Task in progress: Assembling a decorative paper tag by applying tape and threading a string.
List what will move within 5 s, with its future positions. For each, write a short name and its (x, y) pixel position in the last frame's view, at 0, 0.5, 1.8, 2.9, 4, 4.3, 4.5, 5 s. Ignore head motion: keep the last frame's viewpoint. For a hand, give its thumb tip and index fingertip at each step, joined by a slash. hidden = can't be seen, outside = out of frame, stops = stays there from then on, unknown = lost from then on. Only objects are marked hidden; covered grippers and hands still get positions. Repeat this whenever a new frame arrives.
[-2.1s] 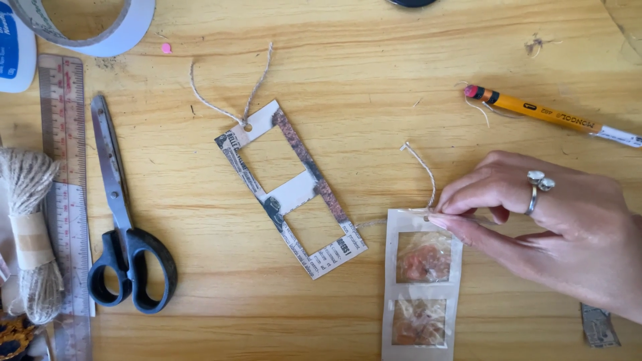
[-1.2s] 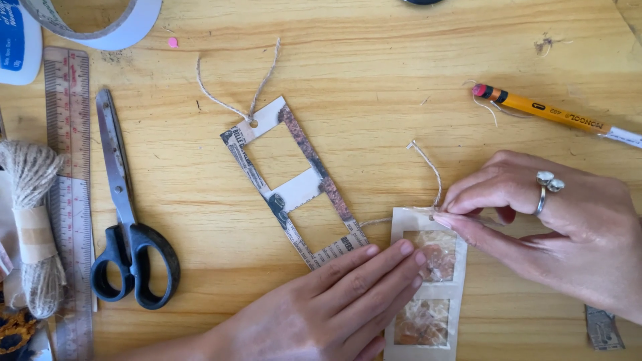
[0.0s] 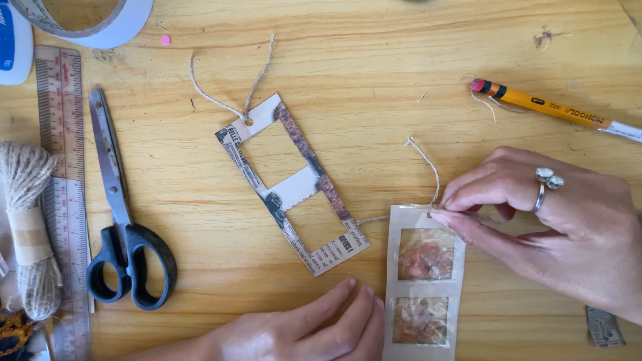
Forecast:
left hand: (362, 312)/(380, 302) (397, 325)/(440, 314) (356, 308)/(384, 280) (359, 307)/(387, 273) (357, 303)/(388, 277) (354, 304)/(388, 278) (350, 309)/(379, 279) (417, 350)/(445, 274)

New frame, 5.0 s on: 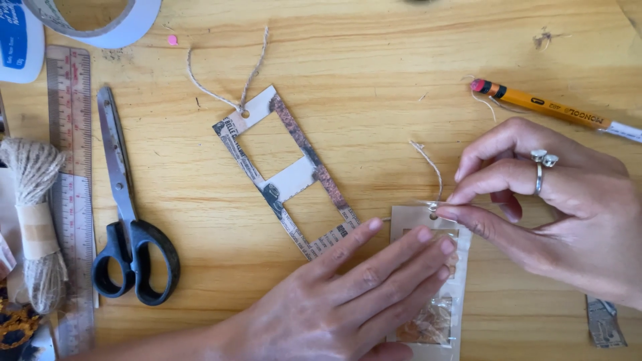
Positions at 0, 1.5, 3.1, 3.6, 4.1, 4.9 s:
left hand: (418, 344)/(446, 270) (336, 259)/(395, 220) unknown

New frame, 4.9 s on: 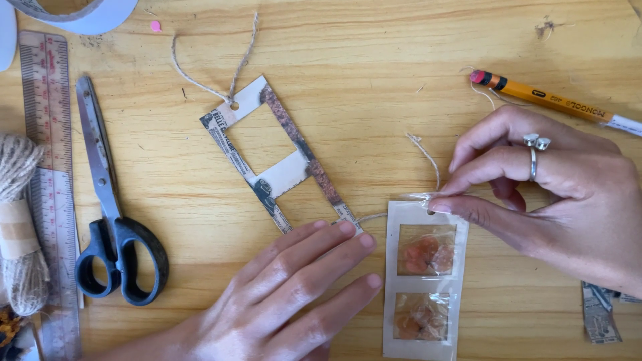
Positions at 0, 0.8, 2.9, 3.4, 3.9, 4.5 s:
left hand: (330, 344)/(373, 281) (407, 314)/(431, 286) unknown

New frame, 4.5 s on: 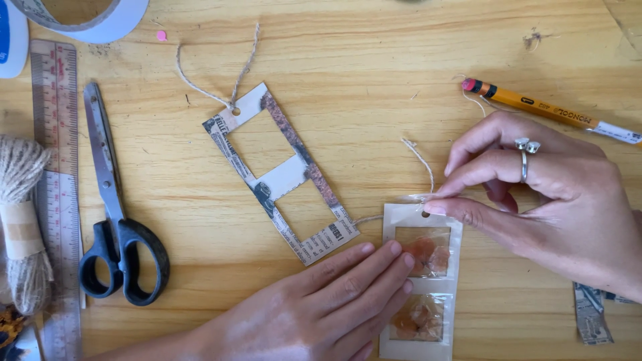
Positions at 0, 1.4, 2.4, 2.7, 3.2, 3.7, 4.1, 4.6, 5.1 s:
left hand: (386, 326)/(413, 280) (397, 337)/(421, 276) (409, 324)/(421, 281) (405, 328)/(422, 275) (402, 328)/(420, 277) (395, 322)/(449, 315) (378, 345)/(440, 325) (405, 337)/(455, 330) (363, 272)/(378, 233)
right hand: (431, 213)/(438, 198) (431, 211)/(437, 199) (449, 237)/(443, 211) (452, 228)/(446, 214) (449, 234)/(441, 218) (449, 234)/(441, 218) (453, 232)/(442, 219) (485, 207)/(471, 196) (485, 208)/(472, 198)

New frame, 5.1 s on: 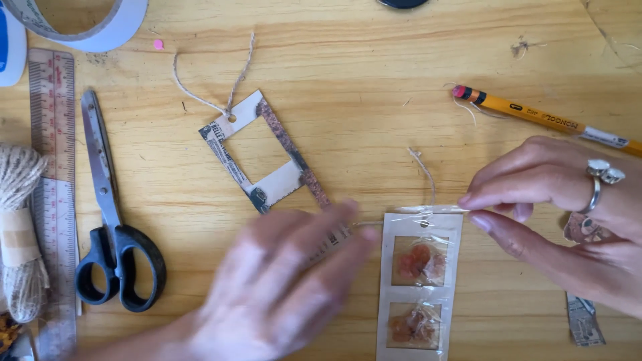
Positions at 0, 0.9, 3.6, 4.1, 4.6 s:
cream tag with pressed flower windows and string: (418, 292) (417, 292) (409, 275) (410, 278) (402, 296)
black-handled scissors: (110, 219) hidden hidden hidden (546, 159)
right hand: (472, 210)/(459, 201) (494, 199)/(487, 176) unknown

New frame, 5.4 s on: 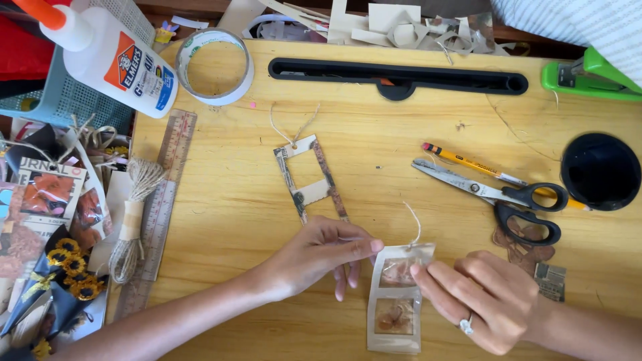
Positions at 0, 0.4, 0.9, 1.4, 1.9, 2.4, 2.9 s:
left hand: (378, 247)/(377, 267) (385, 251)/(388, 260) (383, 248)/(380, 264) (379, 245)/(374, 260) (378, 247)/(371, 262) (399, 261)/(398, 266) (394, 252)/(390, 260)
right hand: (421, 274)/(418, 270) (420, 284)/(415, 272) (416, 287)/(415, 276) (416, 293)/(412, 282) (426, 312)/(410, 286) (427, 325)/(397, 294) (417, 320)/(400, 296)

